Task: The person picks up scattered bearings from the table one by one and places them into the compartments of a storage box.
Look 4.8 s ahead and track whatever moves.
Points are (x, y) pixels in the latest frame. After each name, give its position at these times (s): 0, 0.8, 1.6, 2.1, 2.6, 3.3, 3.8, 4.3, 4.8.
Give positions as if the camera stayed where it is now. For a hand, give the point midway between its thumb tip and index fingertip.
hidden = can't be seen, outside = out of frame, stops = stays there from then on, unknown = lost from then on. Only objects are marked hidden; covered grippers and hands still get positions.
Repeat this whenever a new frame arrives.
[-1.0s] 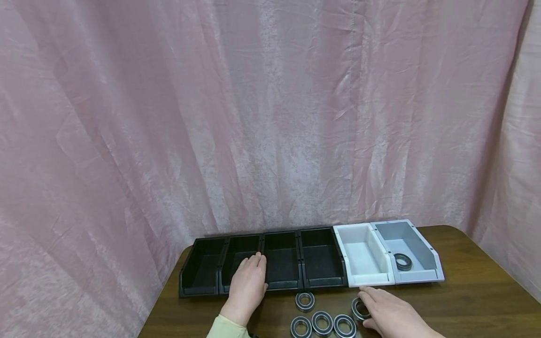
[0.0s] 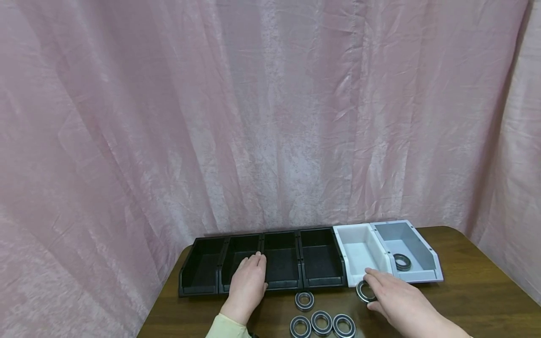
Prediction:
metal ball bearing: (367, 291) (369, 276) (368, 264) (367, 260) (365, 257) (363, 253) stops
right hand: (361, 292) (364, 276) (364, 264) (363, 260) (361, 256) (360, 252) stops

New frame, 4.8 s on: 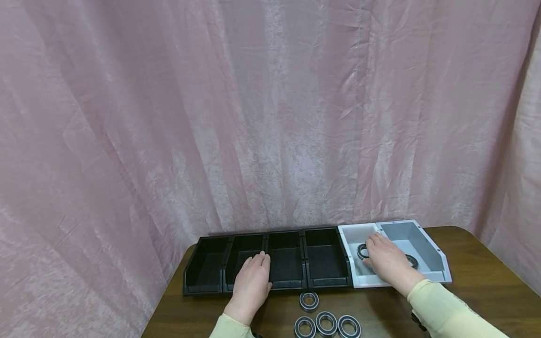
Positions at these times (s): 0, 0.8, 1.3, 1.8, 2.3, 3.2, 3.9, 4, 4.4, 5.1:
metal ball bearing: (365, 252) (366, 254) (366, 255) (365, 257) (364, 260) stops
right hand: (362, 252) (363, 256) (363, 257) (363, 259) (362, 261) (362, 263) (364, 264) (364, 264) (363, 264) (359, 258)

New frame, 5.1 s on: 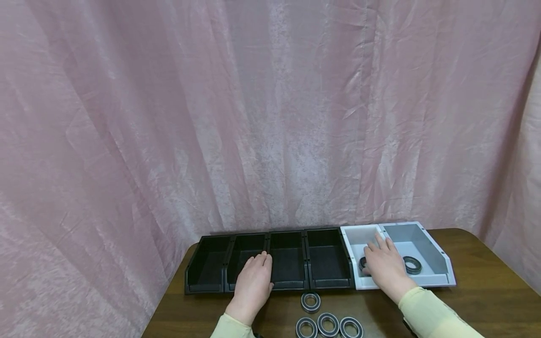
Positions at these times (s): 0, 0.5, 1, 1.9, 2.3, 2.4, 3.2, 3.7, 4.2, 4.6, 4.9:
right hand: (361, 260) (360, 256) (362, 258) (361, 274) (360, 280) (360, 282) (358, 299) (355, 308) (350, 318) (349, 322) (349, 327)

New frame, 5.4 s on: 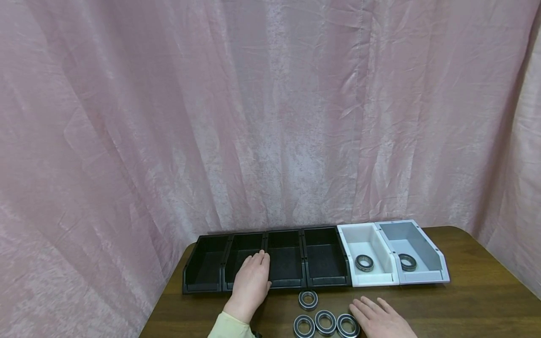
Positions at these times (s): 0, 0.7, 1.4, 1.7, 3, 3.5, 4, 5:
metal ball bearing: (347, 326) (347, 326) (347, 326) (347, 326) (347, 326) (348, 326) (348, 324) (351, 310)
right hand: (346, 329) (346, 330) (343, 329) (342, 330) (342, 330) (342, 330) (343, 327) (347, 314)

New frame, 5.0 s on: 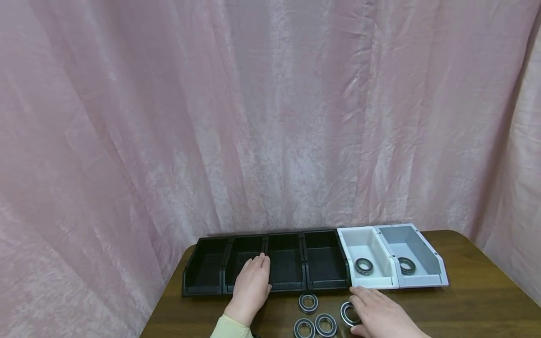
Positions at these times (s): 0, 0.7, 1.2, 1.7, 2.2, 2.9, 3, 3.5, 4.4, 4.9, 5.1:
metal ball bearing: (352, 314) (347, 297) (340, 283) (339, 277) (336, 270) (334, 265) (334, 264) (330, 262) (324, 260) stops
right hand: (347, 317) (341, 300) (337, 283) (336, 277) (333, 269) unknown

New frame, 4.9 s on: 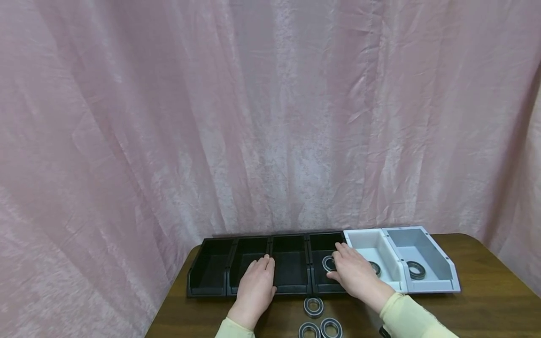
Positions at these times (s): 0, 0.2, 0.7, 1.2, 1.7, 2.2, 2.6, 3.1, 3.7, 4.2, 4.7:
right hand: (328, 264) (327, 264) (327, 264) (328, 266) (328, 268) (327, 268) (327, 270) stops

